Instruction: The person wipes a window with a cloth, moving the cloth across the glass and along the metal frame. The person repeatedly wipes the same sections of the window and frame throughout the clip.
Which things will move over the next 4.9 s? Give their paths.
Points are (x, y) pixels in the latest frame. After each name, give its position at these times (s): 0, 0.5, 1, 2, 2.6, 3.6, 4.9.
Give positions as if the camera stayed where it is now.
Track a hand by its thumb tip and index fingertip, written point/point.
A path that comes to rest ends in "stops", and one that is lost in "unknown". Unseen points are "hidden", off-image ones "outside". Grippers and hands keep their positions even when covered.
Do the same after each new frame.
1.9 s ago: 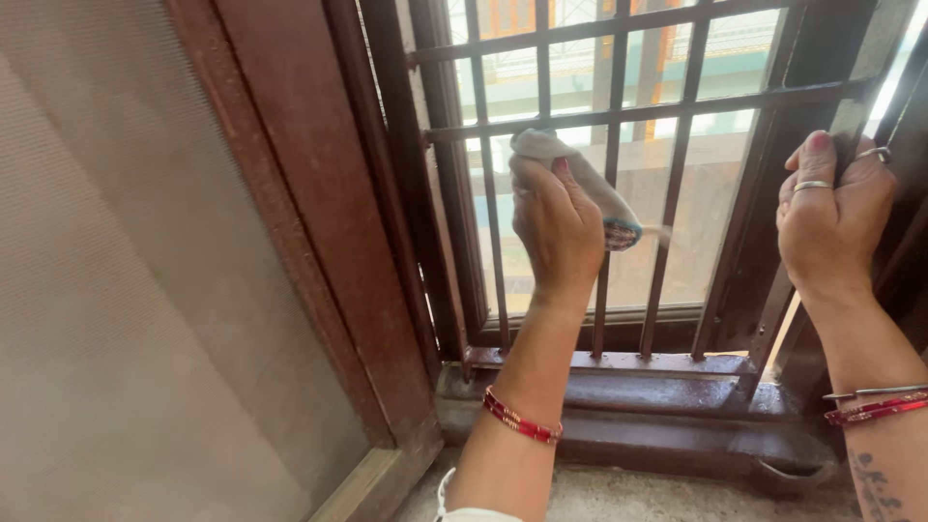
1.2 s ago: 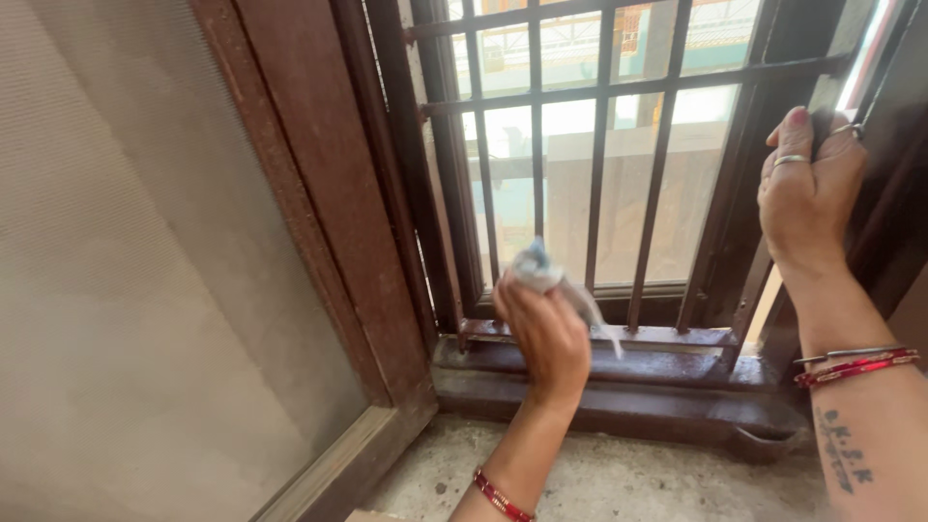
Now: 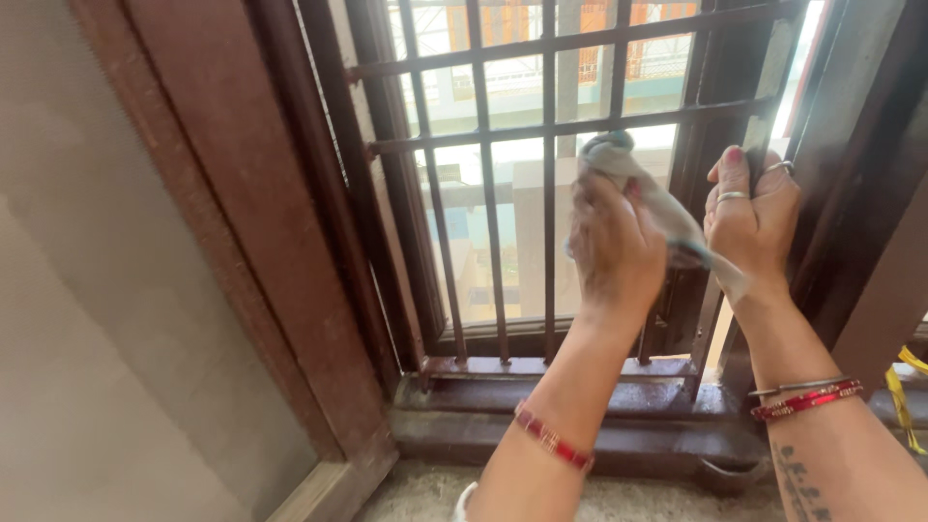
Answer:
grey and blue cleaning cloth: (638, 188) (617, 334) (685, 160) (375, 189) (429, 366) (474, 270) (524, 349)
left hand: (633, 195)/(599, 174) (616, 335)/(601, 322) (699, 193)/(667, 173) (385, 211)/(335, 175) (434, 377)/(390, 339) (402, 203)/(396, 251) (426, 213)/(389, 245)
right hand: (732, 148)/(718, 177) (734, 150)/(721, 179) (767, 148)/(716, 180) (745, 171)/(707, 173) (554, 314)/(626, 260) (463, 308)/(431, 291) (548, 370)/(512, 337)

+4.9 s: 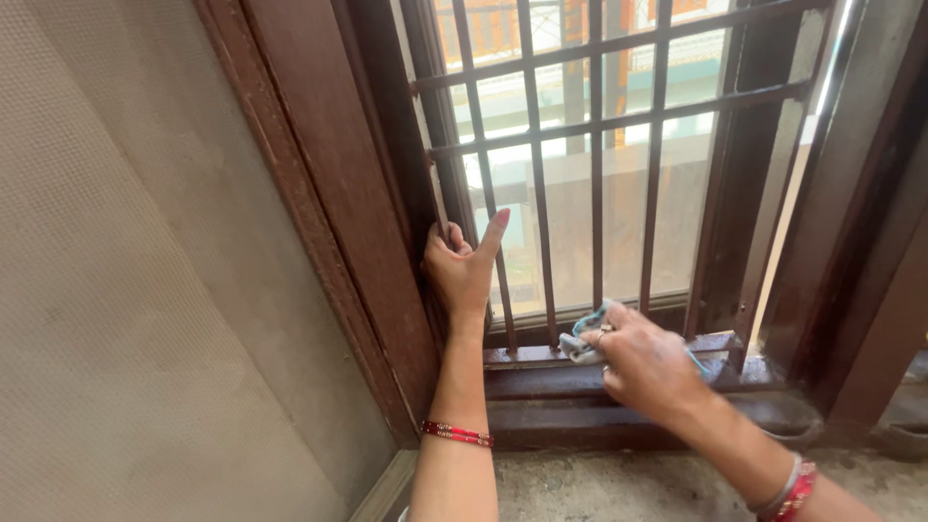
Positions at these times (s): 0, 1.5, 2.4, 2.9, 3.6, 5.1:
grey and blue cleaning cloth: (592, 335) (698, 332) (750, 341) (747, 227) (685, 214) (569, 210)
left hand: (505, 213)/(468, 243) (511, 222)/(474, 246) (509, 222)/(477, 235) (502, 214)/(471, 227) (511, 219)/(476, 243) (439, 221)/(463, 249)
right hand: (617, 354)/(580, 325) (706, 358)/(691, 328) (744, 366)/(748, 338) (709, 259)/(719, 223) (664, 262)/(648, 211) (557, 249)/(519, 216)

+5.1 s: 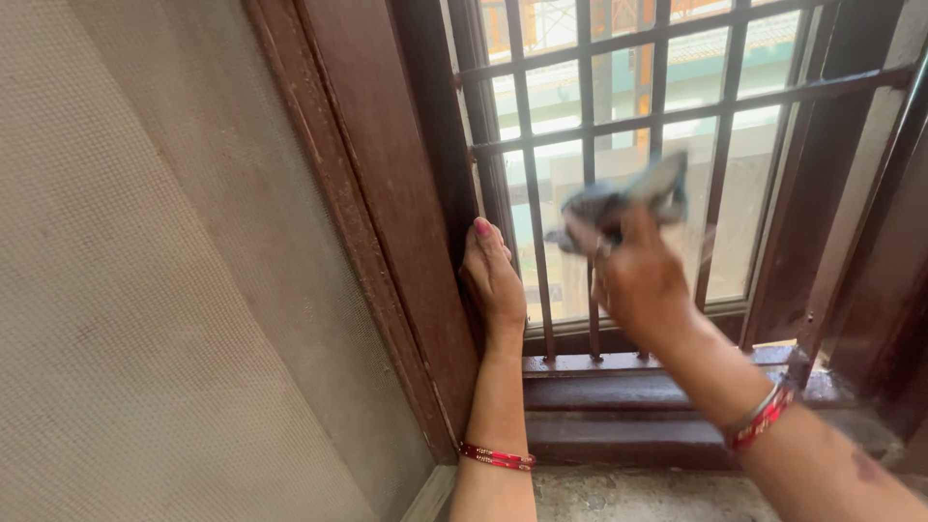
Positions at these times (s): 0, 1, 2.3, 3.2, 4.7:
grey and blue cleaning cloth: (624, 206) (580, 295) (676, 213) (744, 317) (514, 333)
left hand: (477, 220)/(501, 250) (488, 222)/(504, 240) (497, 222)/(513, 239) (525, 231)/(506, 234) (522, 336)/(505, 311)
right hand: (608, 249)/(566, 212) (549, 337)/(526, 317) (674, 276)/(649, 237) (726, 346)/(723, 326) (858, 178)/(835, 219)

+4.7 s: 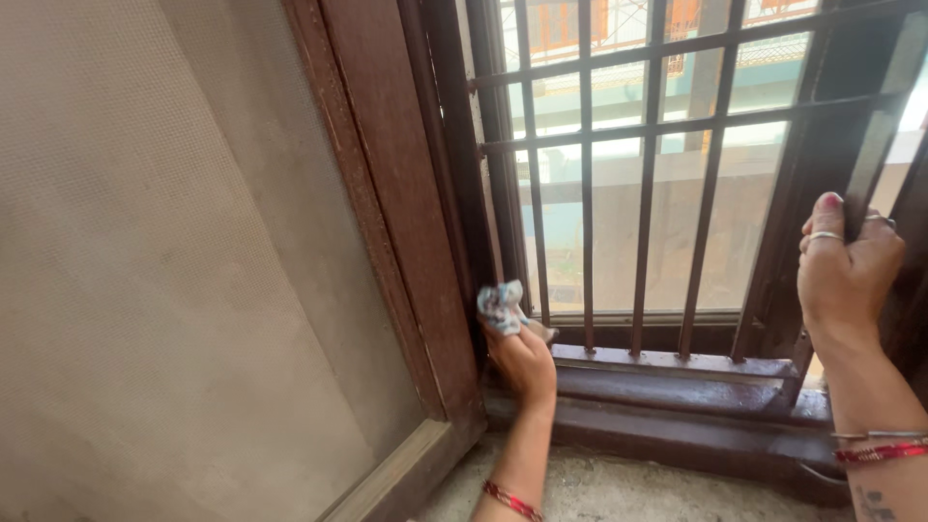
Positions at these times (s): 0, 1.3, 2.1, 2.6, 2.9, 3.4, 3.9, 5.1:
grey and blue cleaning cloth: (503, 309) (603, 195) (646, 264) (661, 260) (671, 305) (735, 236) (810, 210) (742, 181)
left hand: (510, 313)/(498, 289) (602, 206)/(571, 180) (659, 269)/(622, 230) (665, 271)/(640, 252) (680, 303)/(650, 275) (737, 259)/(704, 215) (840, 240)/(777, 193) (740, 218)/(699, 170)
right hand: (829, 199)/(805, 236) (832, 203)/(815, 242) (835, 207)/(818, 242) (825, 205)/(808, 240) (830, 202)/(817, 237) (841, 207)/(822, 242) (889, 205)/(816, 232) (888, 206)/(816, 239)

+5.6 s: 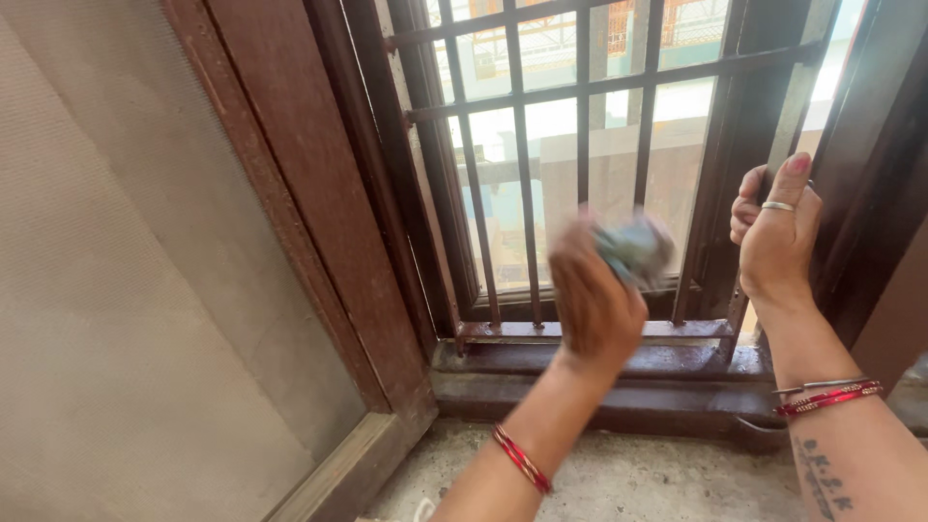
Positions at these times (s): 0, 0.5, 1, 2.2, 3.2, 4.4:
grey and blue cleaning cloth: (631, 249) (616, 225) (523, 206) (503, 217) (439, 198) (493, 241)
left hand: (625, 243)/(597, 213) (611, 237)/(575, 201) (528, 227)/(485, 183) (506, 235)/(470, 201) (443, 223)/(407, 189) (429, 178)/(387, 170)
right hand: (811, 157)/(746, 200) (810, 157)/(747, 196) (828, 160)/(750, 197) (803, 156)/(747, 190) (814, 158)/(750, 195) (475, 272)/(459, 247)

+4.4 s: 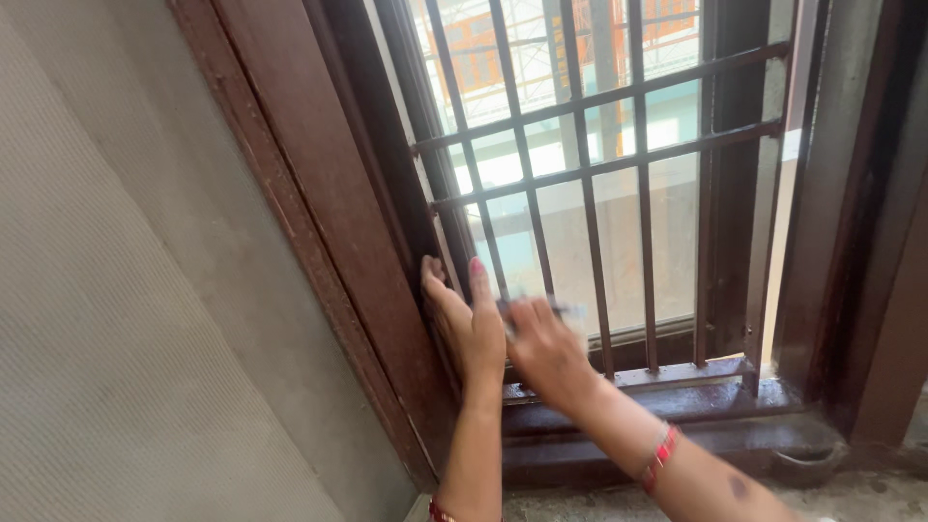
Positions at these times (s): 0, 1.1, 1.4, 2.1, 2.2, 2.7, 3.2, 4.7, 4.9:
grey and blue cleaning cloth: (534, 310) (574, 241) (593, 304) (636, 233) (636, 283) (696, 207) (698, 310) (756, 327) (740, 328)
left hand: (476, 263)/(430, 257) (505, 235)/(464, 260) (508, 240)/(466, 265) (503, 243)/(464, 261) (505, 246)/(465, 264) (504, 246)/(465, 261) (502, 246)/(462, 260) (507, 247)/(468, 259) (509, 246)/(470, 257)
right hand: (520, 340)/(503, 319) (592, 274)/(563, 248) (601, 329)/(576, 304) (644, 271)/(624, 233) (646, 319)/(629, 283) (709, 254)/(699, 214) (715, 340)/(707, 315) (753, 372)/(772, 309) (750, 384)/(740, 304)

